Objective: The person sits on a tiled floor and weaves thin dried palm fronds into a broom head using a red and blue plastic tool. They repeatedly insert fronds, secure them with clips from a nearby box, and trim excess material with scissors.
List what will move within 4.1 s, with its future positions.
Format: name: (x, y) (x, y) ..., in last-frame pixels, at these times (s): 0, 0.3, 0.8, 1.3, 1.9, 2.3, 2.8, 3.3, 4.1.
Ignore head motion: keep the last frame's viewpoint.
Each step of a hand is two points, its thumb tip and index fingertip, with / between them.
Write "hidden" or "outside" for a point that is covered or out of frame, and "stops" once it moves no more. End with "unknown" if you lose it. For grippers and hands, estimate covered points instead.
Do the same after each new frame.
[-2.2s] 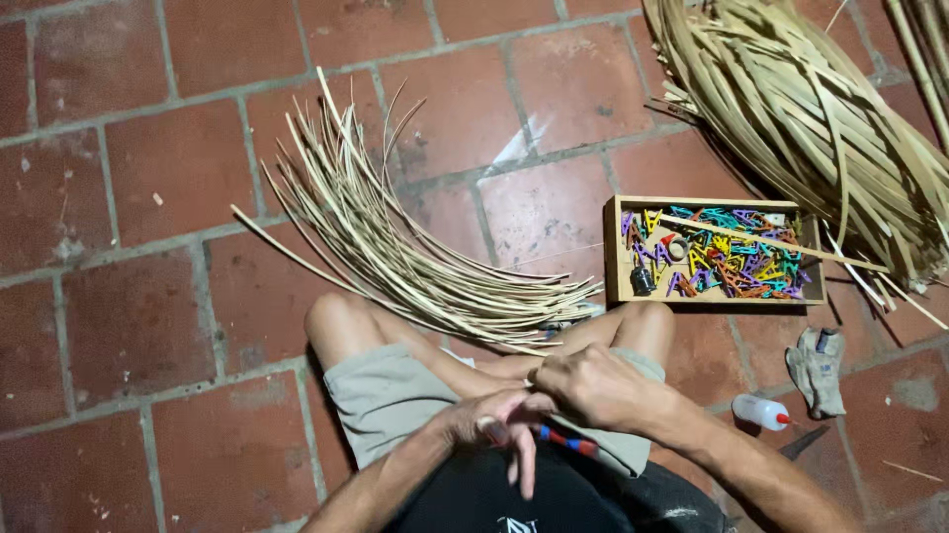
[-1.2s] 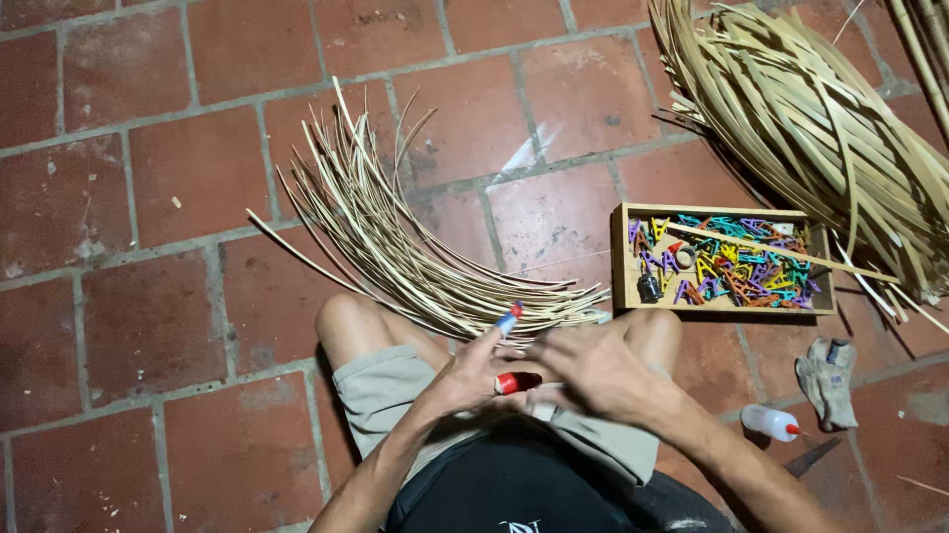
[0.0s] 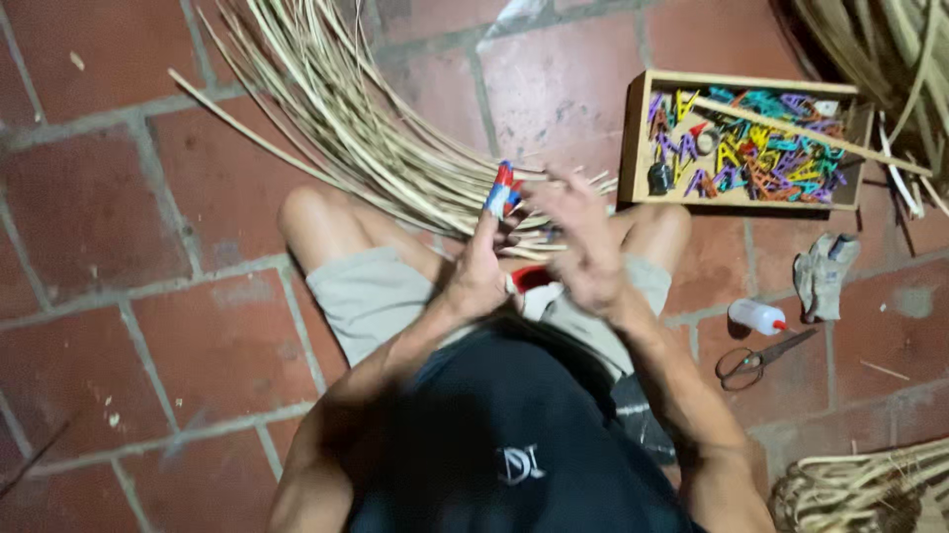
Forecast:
bundle of thin dried strips: (378, 136) (378, 136) (365, 127) (394, 125) stops
red tape roll: (706, 142) (706, 142) (706, 142) (706, 142) (712, 146) (635, 191) (609, 218) (605, 221) (637, 233)
left hand: (537, 255)/(521, 216) (378, 176)/(378, 169) (370, 130)/(375, 132) (383, 175)/(411, 165) (503, 166)/(582, 151) (496, 196)/(577, 162) (459, 211)/(578, 197) (460, 227)/(567, 210) (523, 245)/(512, 169)
right hand: (547, 245)/(541, 188) (539, 139)/(540, 126) (425, 209)/(417, 162) (694, 161)/(698, 150) (709, 147)/(711, 141) (662, 212)/(652, 195) (603, 283)/(611, 239) (585, 279)/(597, 251) (641, 280)/(658, 245)

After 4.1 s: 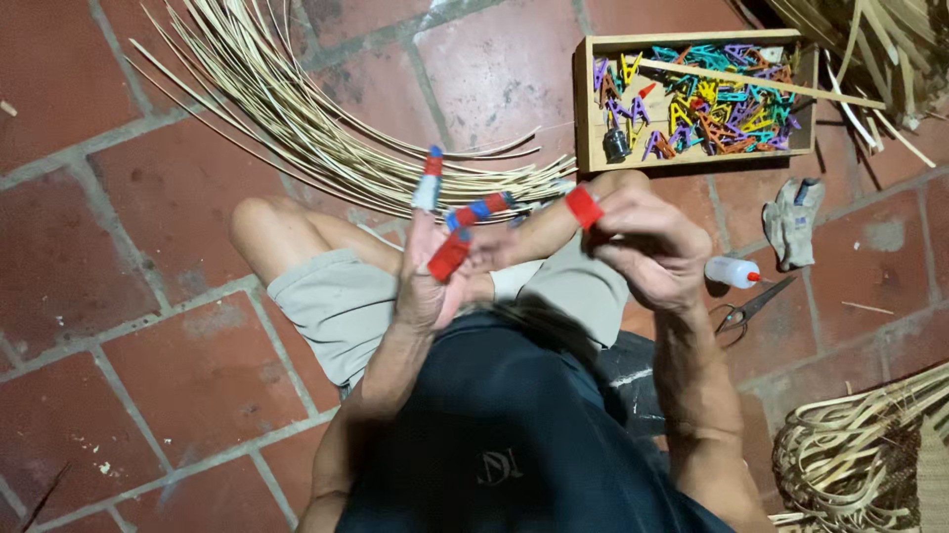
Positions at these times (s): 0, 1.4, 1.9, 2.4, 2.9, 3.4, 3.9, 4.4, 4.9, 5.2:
red tape roll: (584, 207) (502, 230) (498, 228) (495, 228) (489, 226) (486, 222) stops
left hand: (463, 241)/(449, 162) (491, 229)/(488, 194) (488, 227)/(498, 188) (495, 237)/(475, 191) (483, 228)/(472, 185) (463, 226)/(465, 185) (456, 220)/(467, 185) (454, 219)/(465, 200) (463, 219)/(473, 202) (466, 213)/(478, 183)
right hand: (584, 258)/(594, 222) (521, 242)/(519, 239) (524, 242)/(513, 228) (516, 233)/(508, 224) (518, 229)/(505, 220) (513, 233)/(498, 215) (520, 234)/(510, 207) (522, 227)/(520, 203) (524, 238)/(522, 222) (519, 236)/(520, 211)

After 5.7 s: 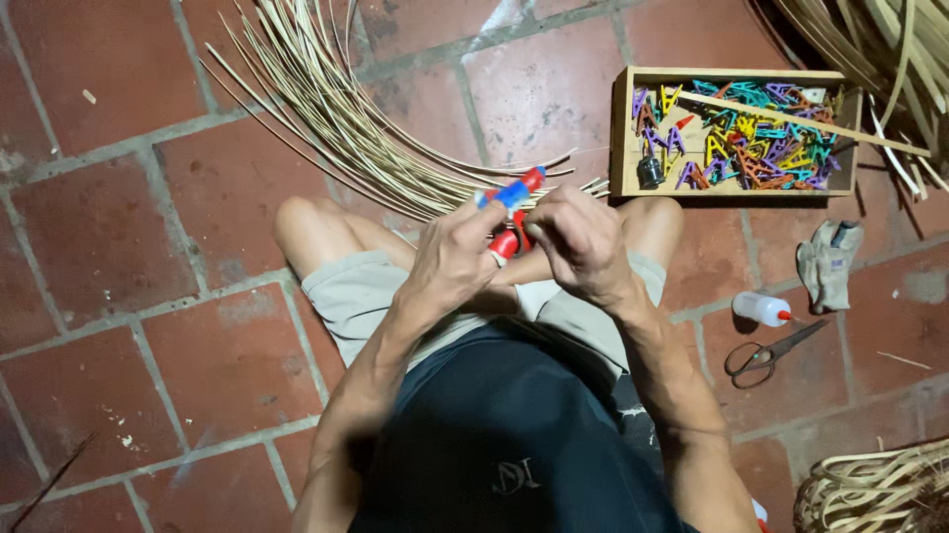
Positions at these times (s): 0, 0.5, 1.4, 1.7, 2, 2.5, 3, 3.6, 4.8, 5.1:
red tape roll: (516, 232) (521, 253) (533, 273) (519, 266) (521, 257) (568, 305) (557, 285) hidden hidden (535, 253)
left hand: (496, 234)/(505, 207) (523, 252)/(534, 249) (519, 272)/(522, 271) (522, 260)/(543, 251) (525, 254)/(553, 245) (485, 265)/(510, 192) (511, 293)/(550, 222) (538, 310)/(539, 260) (537, 287)/(548, 265) (539, 295)/(532, 285)
right hand: (528, 225)/(537, 219) (535, 239)/(536, 233) (551, 246)/(545, 248) (527, 304)/(526, 284) (530, 335)/(527, 318) (578, 319)/(591, 306) (575, 293)/(572, 273) (553, 270)/(555, 256) (539, 280)/(549, 264) (549, 276)/(554, 262)

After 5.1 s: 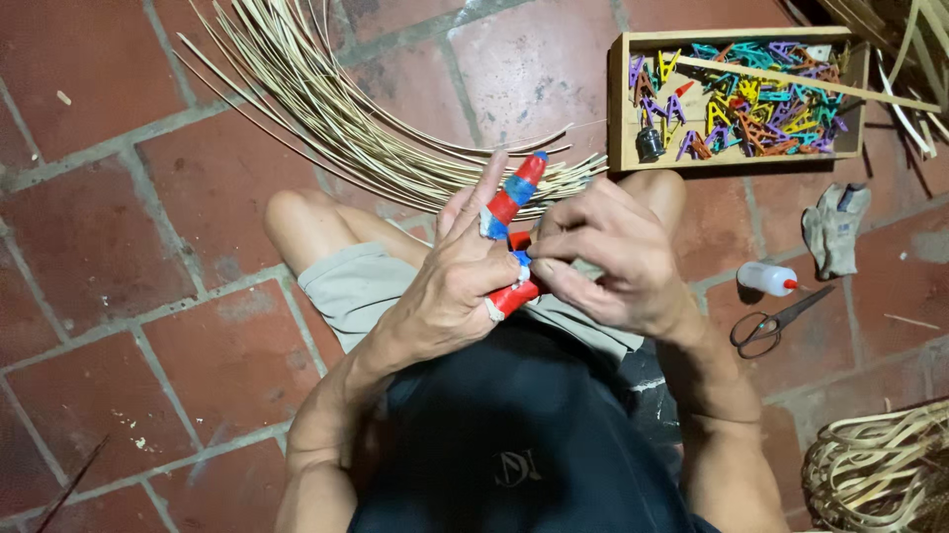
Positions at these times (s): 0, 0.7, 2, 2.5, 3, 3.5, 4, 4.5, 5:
red tape roll: (519, 241) (536, 271) (509, 256) (511, 249) (536, 190) (535, 200) (548, 186) (538, 188) (550, 217)
left hand: (528, 283)/(519, 274) (543, 299)/(566, 273) (473, 243)/(489, 219) (466, 248)/(464, 236) (491, 272)/(502, 262) (503, 295)/(543, 273) (532, 332)/(561, 296) (520, 319)/(543, 294) (497, 307)/(514, 285)
right hand: (535, 264)/(538, 250) (548, 224)/(535, 231) (510, 239)/(498, 236) (516, 244)/(512, 246) (541, 184)/(538, 181) (543, 195)/(531, 186) (550, 170)/(538, 153) (564, 174)/(543, 157) (577, 216)/(563, 188)

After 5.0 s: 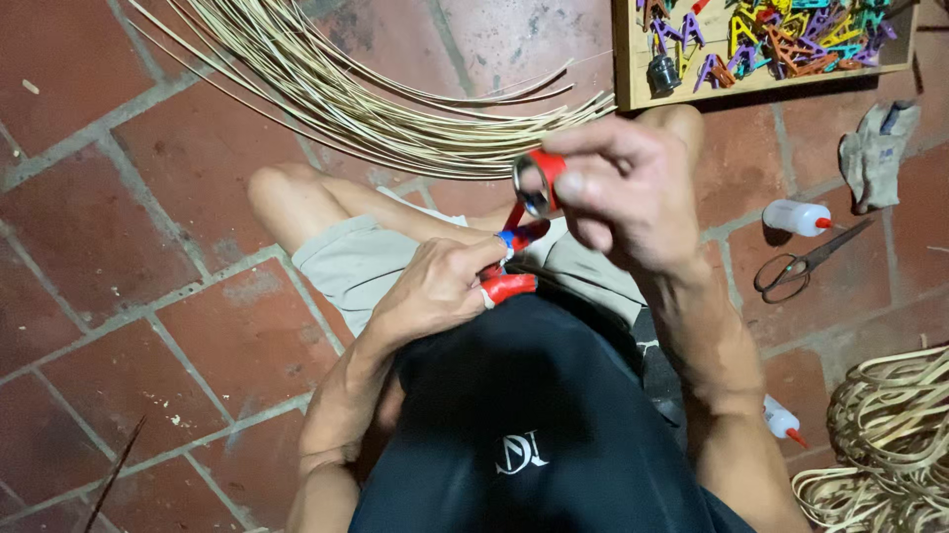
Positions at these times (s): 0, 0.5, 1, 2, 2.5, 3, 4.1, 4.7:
red tape roll: (540, 182) (549, 268) (546, 288) (538, 244) (496, 254) (530, 255) (505, 244) (478, 262)
dark metal scissors: (808, 262) (808, 262) (808, 262) (808, 262) (808, 262) (828, 268) (842, 246) (580, 229)
left hand: (493, 282)/(510, 257) (512, 286)/(513, 240) (505, 300)/(525, 219) (413, 226)/(518, 177) (490, 242)/(483, 184) (523, 248)/(519, 203) (499, 248)/(516, 181) (479, 276)/(509, 220)
right hand: (569, 179)/(552, 146) (587, 296)/(577, 242) (559, 307)/(553, 272) (554, 260)/(552, 239) (531, 254)/(530, 226) (766, 238)/(779, 237) (767, 293)/(785, 253) (621, 294)/(611, 211)

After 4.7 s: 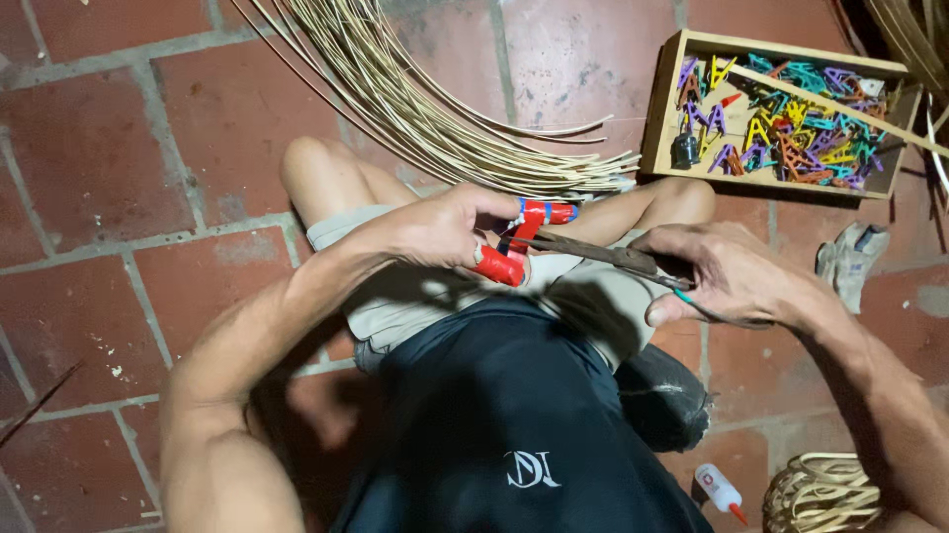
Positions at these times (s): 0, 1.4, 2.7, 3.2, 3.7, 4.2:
red tape roll: (513, 264) (545, 270) (549, 239) (585, 226) (723, 288) (703, 180)
dark metal scissors: (615, 258) (696, 335) (758, 376) (758, 376) (758, 376) hidden
left hand: (513, 276)/(551, 232) (551, 280)/(559, 197) (525, 232)/(551, 205) (520, 230)/(523, 194) (459, 205)/(464, 190) (469, 214)/(472, 198)
right hand: (642, 327)/(638, 252) (706, 276)/(710, 271) (597, 215)/(597, 184) (565, 245)/(579, 228) (709, 267)/(721, 263) (686, 184)/(698, 179)

